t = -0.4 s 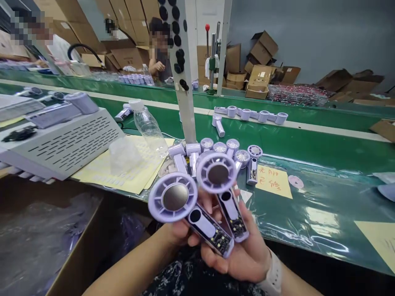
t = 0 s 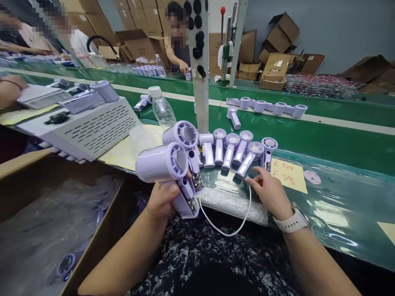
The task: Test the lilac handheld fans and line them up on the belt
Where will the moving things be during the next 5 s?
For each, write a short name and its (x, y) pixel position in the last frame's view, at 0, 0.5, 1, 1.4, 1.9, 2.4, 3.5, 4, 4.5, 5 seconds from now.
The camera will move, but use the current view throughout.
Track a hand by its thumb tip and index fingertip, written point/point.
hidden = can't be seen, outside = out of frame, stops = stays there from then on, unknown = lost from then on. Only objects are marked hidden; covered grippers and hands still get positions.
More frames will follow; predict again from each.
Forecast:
lilac handheld fan: (173, 174) (181, 167) (193, 171) (190, 172) (185, 179) (185, 176) (202, 180) (218, 171) (231, 181) (225, 182)
lilac handheld fan: (188, 152) (197, 154) (211, 159) (207, 162) (206, 164) (206, 164) (217, 165) (279, 181) (263, 187) (261, 187)
white charging cable: (227, 234) (232, 245) (210, 247) (214, 253) (210, 246) (215, 249) (240, 230) stops
left hand: (175, 190)/(186, 177) (159, 165)/(195, 164) (168, 170)/(208, 176) (160, 161)/(200, 172) (155, 179)/(203, 184) (152, 165)/(198, 177) (202, 186)/(211, 176) (227, 192)/(226, 170) (237, 206)/(237, 188) (234, 201)/(232, 184)
right hand: (253, 179)/(256, 175) (239, 196)/(243, 199) (215, 206)/(215, 222) (217, 214)/(212, 227) (221, 204)/(224, 228) (220, 211)/(220, 227) (244, 184)/(247, 168) (271, 187)/(265, 183) (256, 198)/(250, 191) (256, 198)/(250, 190)

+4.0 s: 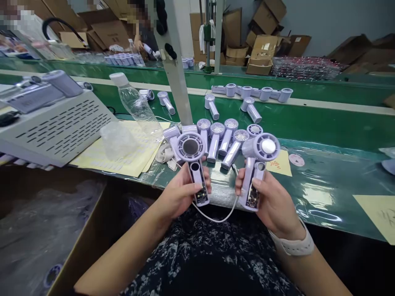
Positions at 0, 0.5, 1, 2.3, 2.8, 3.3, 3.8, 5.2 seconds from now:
lilac handheld fan: (194, 163) (206, 172) (202, 174) (204, 174) (212, 187) (209, 184) (229, 181) (177, 182)
lilac handheld fan: (258, 167) (241, 175) (241, 175) (249, 176) (252, 191) (249, 186) (261, 181) hidden
left hand: (203, 184)/(205, 161) (213, 198)/(215, 179) (211, 193)/(212, 175) (211, 185)/(207, 171) (204, 181)/(207, 172) (207, 182)/(220, 179) (224, 185)/(218, 170) (172, 175)/(168, 136)
right hand: (250, 174)/(245, 170) (234, 186)/(230, 180) (236, 186)/(231, 179) (251, 177)/(241, 176) (258, 179)/(240, 185) (256, 172)/(242, 184) (267, 170)/(257, 159) unknown

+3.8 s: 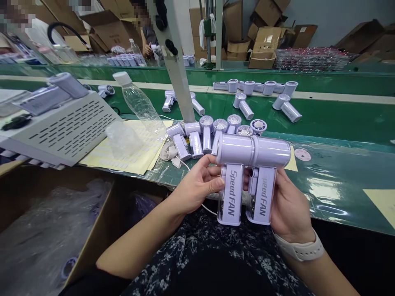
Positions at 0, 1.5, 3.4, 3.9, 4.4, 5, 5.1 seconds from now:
lilac handheld fan: (233, 175) (181, 175) hidden hidden hidden hidden hidden
lilac handheld fan: (243, 104) (243, 104) hidden (121, 169) (168, 162) (154, 169) (156, 165)
lilac handheld fan: (287, 108) (287, 108) (215, 164) (147, 147) (196, 143) (187, 152) (185, 150)
white charging cable: (210, 211) (210, 211) hidden (225, 217) (201, 240) (185, 238) (187, 243)
left hand: (228, 179)/(221, 165) (176, 168)/(170, 131) unknown

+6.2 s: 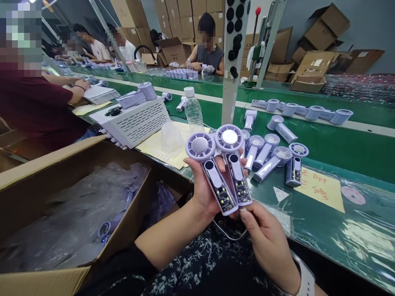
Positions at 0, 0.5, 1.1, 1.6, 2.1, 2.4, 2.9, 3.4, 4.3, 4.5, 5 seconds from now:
lilac handheld fan: (209, 168) (214, 170) (227, 164) (242, 177) (245, 181) (241, 177) (241, 179) (244, 181) (242, 181) (243, 180) (247, 184)
lilac handheld fan: (233, 160) (237, 162) (290, 178) (286, 186) (286, 187) (282, 191) (282, 189) (285, 191) (285, 192) stops
white charging cable: (232, 238) (244, 247) (258, 226) stops
left hand: (185, 151)/(220, 170) (192, 163)/(230, 170) (228, 172)/(235, 170) (254, 201)/(252, 186) (254, 206)/(255, 188) (249, 192)/(248, 182) (250, 193)/(248, 182) (251, 197)/(249, 183) (253, 202)/(245, 186) (257, 199)/(245, 183) (244, 182)/(250, 183)
right hand: (240, 209)/(238, 226) (252, 201)/(246, 215) (266, 196)/(263, 186) (277, 201)/(271, 191) (281, 201)/(271, 195) (280, 199)/(271, 198) (282, 198)/(270, 193) (282, 199)/(272, 198) (283, 198)/(274, 196) (295, 196)/(274, 195) (295, 194)/(279, 193)

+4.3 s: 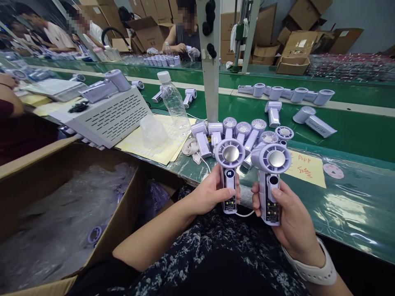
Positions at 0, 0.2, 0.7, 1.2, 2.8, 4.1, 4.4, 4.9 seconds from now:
lilac handheld fan: (229, 171) (230, 170) (233, 173) (243, 177) (201, 174) hidden hidden hidden
lilac handheld fan: (271, 178) (271, 179) (269, 180) (278, 189) outside hidden hidden hidden
lilac handheld fan: (314, 122) (314, 122) (314, 122) (314, 122) (314, 122) (329, 112) (330, 88) (209, 155)
lilac handheld fan: (273, 112) (273, 112) (273, 112) (273, 112) (273, 112) (309, 116) (303, 98) (186, 174)
left hand: (240, 192)/(233, 175) (243, 188)/(232, 172) (228, 172)/(237, 172) (242, 184)/(245, 171) (197, 184)/(198, 127) unknown
right hand: (269, 184)/(261, 183) (280, 180)/(261, 182) (280, 178)/(266, 179) (287, 179)/(274, 184) (374, 240)/(392, 155) (308, 126)/(315, 123) (299, 122)/(310, 110) (226, 176)/(217, 171)

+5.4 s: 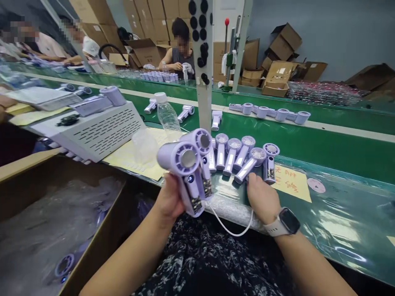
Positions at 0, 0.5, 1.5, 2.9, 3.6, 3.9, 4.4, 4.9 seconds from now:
lilac handheld fan: (203, 159) (211, 161) (202, 167) (246, 181) (256, 185) (260, 193) stops
lilac handheld fan: (186, 174) (190, 170) (177, 181) (200, 192) (210, 179) (207, 186) (212, 182) (208, 184)
white charging cable: (235, 235) (222, 247) (221, 250) (237, 232) stops
left hand: (166, 170)/(188, 158) (164, 162)/(202, 171) (153, 179)/(196, 185) (202, 193)/(210, 177) (220, 199)/(218, 179) (217, 199)/(218, 183) (222, 193)/(219, 182) (217, 195)/(218, 183)
right hand: (252, 183)/(251, 186) (215, 213)/(218, 228) (217, 211)/(218, 232) (236, 202)/(234, 183) (251, 200)/(245, 193) (259, 201)/(249, 200) (261, 198)/(250, 198) (255, 198)/(246, 197)

